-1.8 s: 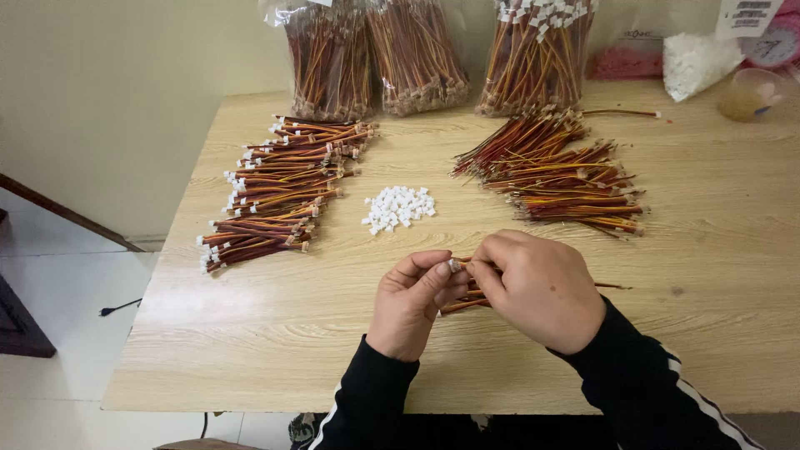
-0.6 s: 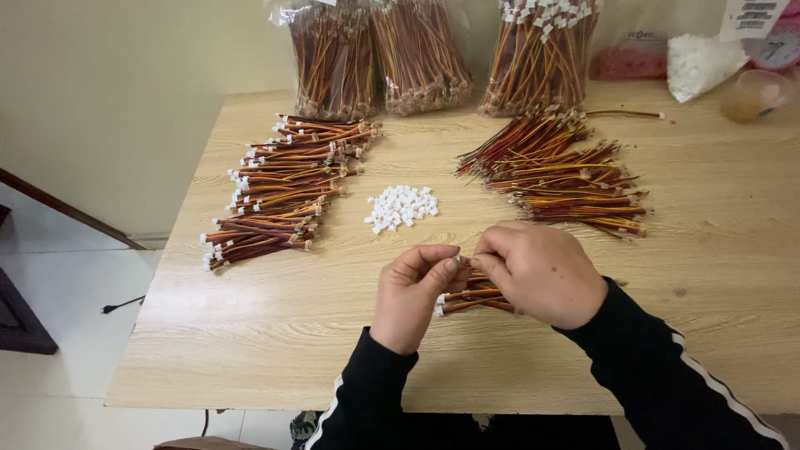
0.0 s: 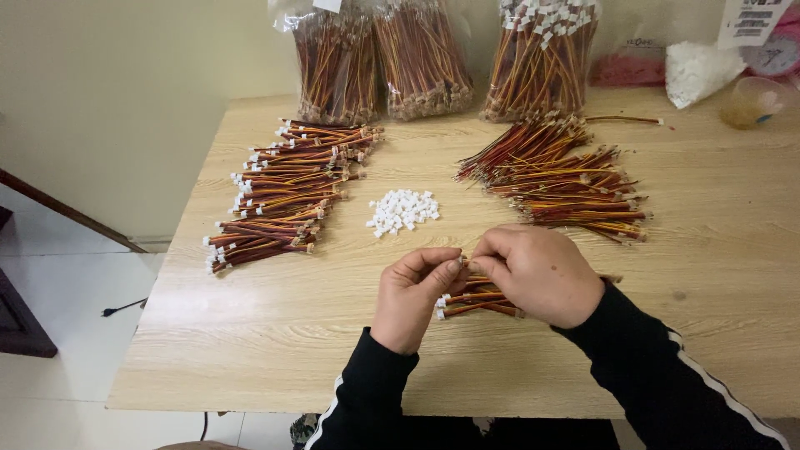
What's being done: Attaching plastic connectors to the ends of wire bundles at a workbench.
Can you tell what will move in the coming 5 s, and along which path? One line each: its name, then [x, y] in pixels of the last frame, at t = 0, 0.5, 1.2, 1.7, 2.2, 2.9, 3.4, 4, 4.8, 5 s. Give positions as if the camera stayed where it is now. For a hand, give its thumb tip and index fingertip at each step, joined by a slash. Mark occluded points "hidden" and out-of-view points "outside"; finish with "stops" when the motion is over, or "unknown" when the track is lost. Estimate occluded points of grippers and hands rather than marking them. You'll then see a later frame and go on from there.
red, orange and brown wire bundle: [538, 269] [527, 266] [521, 260] hidden hidden hidden hidden hidden hidden hidden
red, orange and brown wire bundle: hidden hidden hidden hidden hidden [593, 146] [549, 254] [507, 273] [495, 251] [518, 263]
left hand: [456, 265]/[456, 253] [452, 261]/[453, 249] [448, 261]/[450, 252] [452, 261]/[452, 255] [442, 270]/[441, 258] [452, 277]/[454, 267] [501, 267]/[487, 229] [482, 275]/[489, 278] [442, 268]/[447, 280] [458, 278]/[458, 286]
right hand: [477, 261]/[483, 265] [472, 258]/[480, 264] [462, 251]/[473, 256] [545, 197]/[539, 201] [602, 173]/[595, 169] [637, 143]/[637, 156] [513, 247]/[510, 240] [487, 264]/[486, 268] [539, 241]/[541, 218] [469, 278]/[468, 271]

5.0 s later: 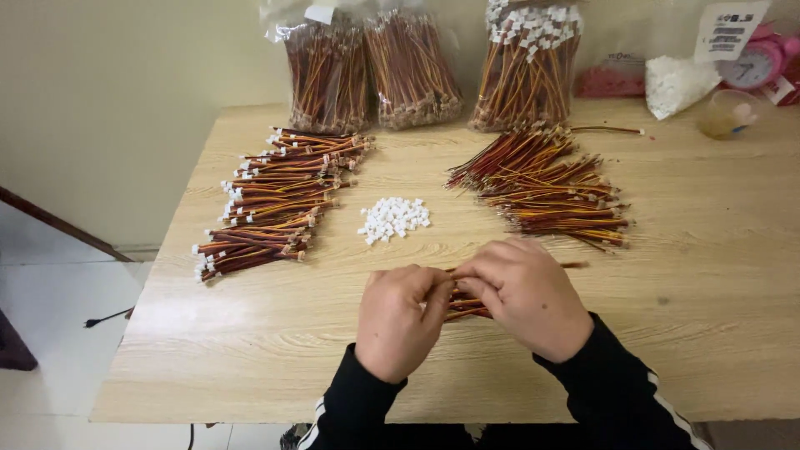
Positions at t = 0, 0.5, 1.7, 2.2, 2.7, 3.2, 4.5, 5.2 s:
red, orange and brown wire bundle: [506, 269] [511, 280] [513, 293] [513, 280] [520, 286] [518, 289] [523, 284] [526, 284]
small white plastic connector: hidden hidden hidden hidden [410, 252] [429, 267] [442, 277] [440, 278]
left hand: [448, 283]/[448, 292] [427, 267]/[445, 277] [443, 285]/[446, 281] [377, 245]/[364, 240] [414, 257]/[410, 245] [427, 274]/[432, 255] [436, 284]/[441, 265] [431, 281]/[437, 267]
right hand: [459, 283]/[458, 276] [467, 276]/[470, 283] [464, 283]/[469, 290] [473, 275]/[469, 280] [466, 279]/[466, 287] [468, 284]/[464, 290] [466, 278]/[473, 287] [460, 276]/[470, 284]

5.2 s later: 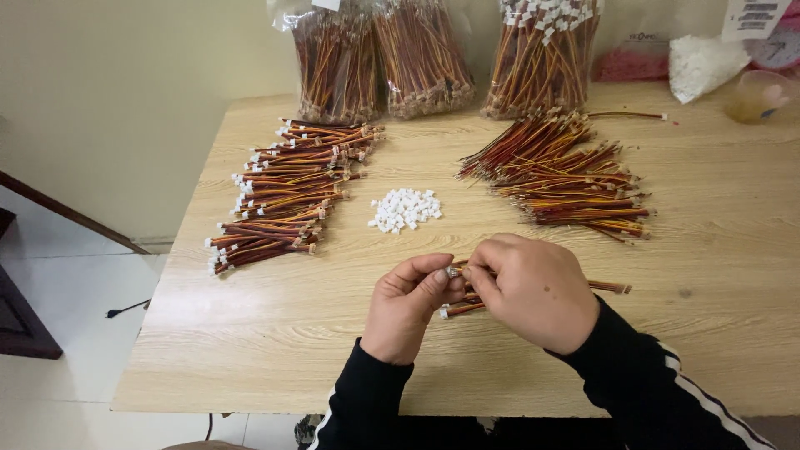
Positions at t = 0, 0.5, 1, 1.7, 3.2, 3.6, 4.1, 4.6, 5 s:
red, orange and brown wire bundle: [540, 278] [541, 277] [543, 273] [538, 275] [533, 265] [529, 263] hidden hidden hidden
left hand: [443, 275]/[448, 260] [446, 278]/[449, 268] [451, 275]/[453, 261] [445, 272]/[450, 259] [448, 267]/[451, 255] [445, 264]/[450, 251] [454, 259]/[454, 254] [449, 270]/[450, 252] [461, 264]/[457, 237]
right hand: [472, 270]/[482, 278] [470, 266]/[482, 276] [476, 268]/[483, 271] [469, 269]/[476, 274] [466, 259]/[473, 267] [462, 257]/[470, 265] [536, 201]/[524, 210] [620, 183]/[621, 176] [651, 158]/[651, 170]

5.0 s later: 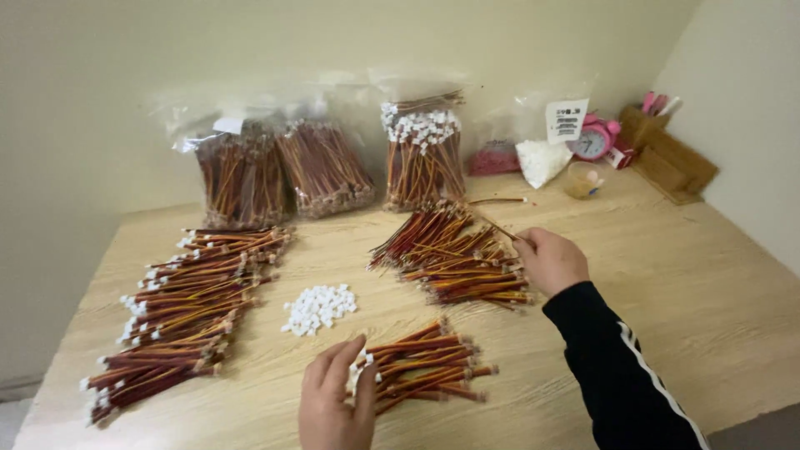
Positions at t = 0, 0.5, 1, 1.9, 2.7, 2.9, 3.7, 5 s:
red, orange and brown wire bundle: [492, 224] [416, 377] [425, 380] [432, 363] [424, 380] [441, 368] [448, 360] [433, 390]
left hand: [371, 365]/[363, 338] [407, 384]/[402, 358] [404, 388]/[414, 386] [371, 394]/[379, 407] [374, 403]/[370, 408] [343, 359]/[340, 348] [333, 331]/[326, 322] [357, 377]/[372, 370]
right hand: [517, 241]/[521, 249] [410, 382]/[413, 379] [407, 370]/[410, 381] [389, 389]/[382, 376] [378, 396]/[385, 402] [393, 366]/[390, 370] [404, 356]/[401, 361] [386, 391]/[389, 400]

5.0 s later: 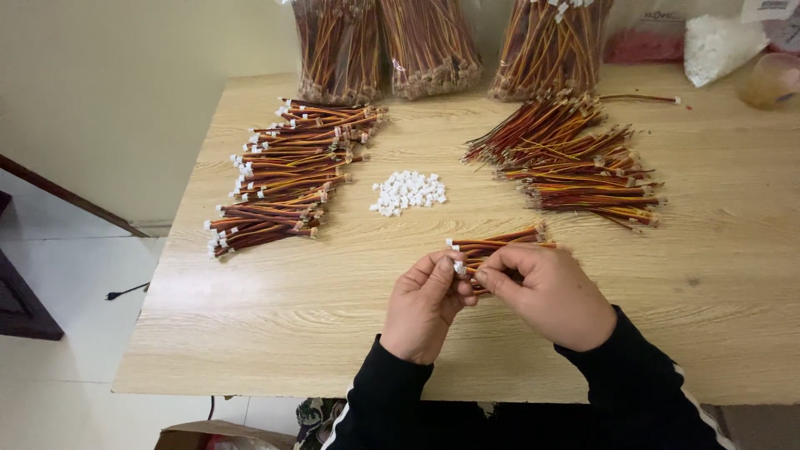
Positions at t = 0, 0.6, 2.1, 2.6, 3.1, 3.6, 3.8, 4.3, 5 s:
left hand: [448, 260]/[463, 257] [448, 263]/[463, 257] [453, 270]/[460, 262] [460, 272]/[466, 266] [459, 270]/[463, 262] [463, 273]/[468, 267] [461, 271]/[465, 261] [461, 272]/[465, 268] [452, 263]/[459, 259]

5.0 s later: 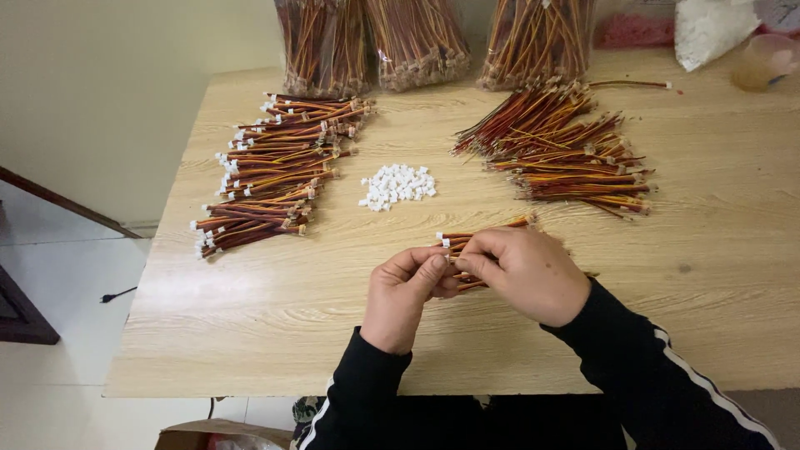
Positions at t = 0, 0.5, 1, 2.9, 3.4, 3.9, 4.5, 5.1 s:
red, orange and brown wire bundle: hidden hidden hidden [561, 111] [517, 138] [503, 245] [504, 232] [522, 232]
right hand: [465, 259]/[469, 269] [463, 255]/[467, 264] [469, 253]/[466, 257] [587, 126]/[583, 125] [575, 162]/[561, 147] [514, 249]/[500, 223] [547, 212]/[544, 223] [479, 242]/[477, 224]

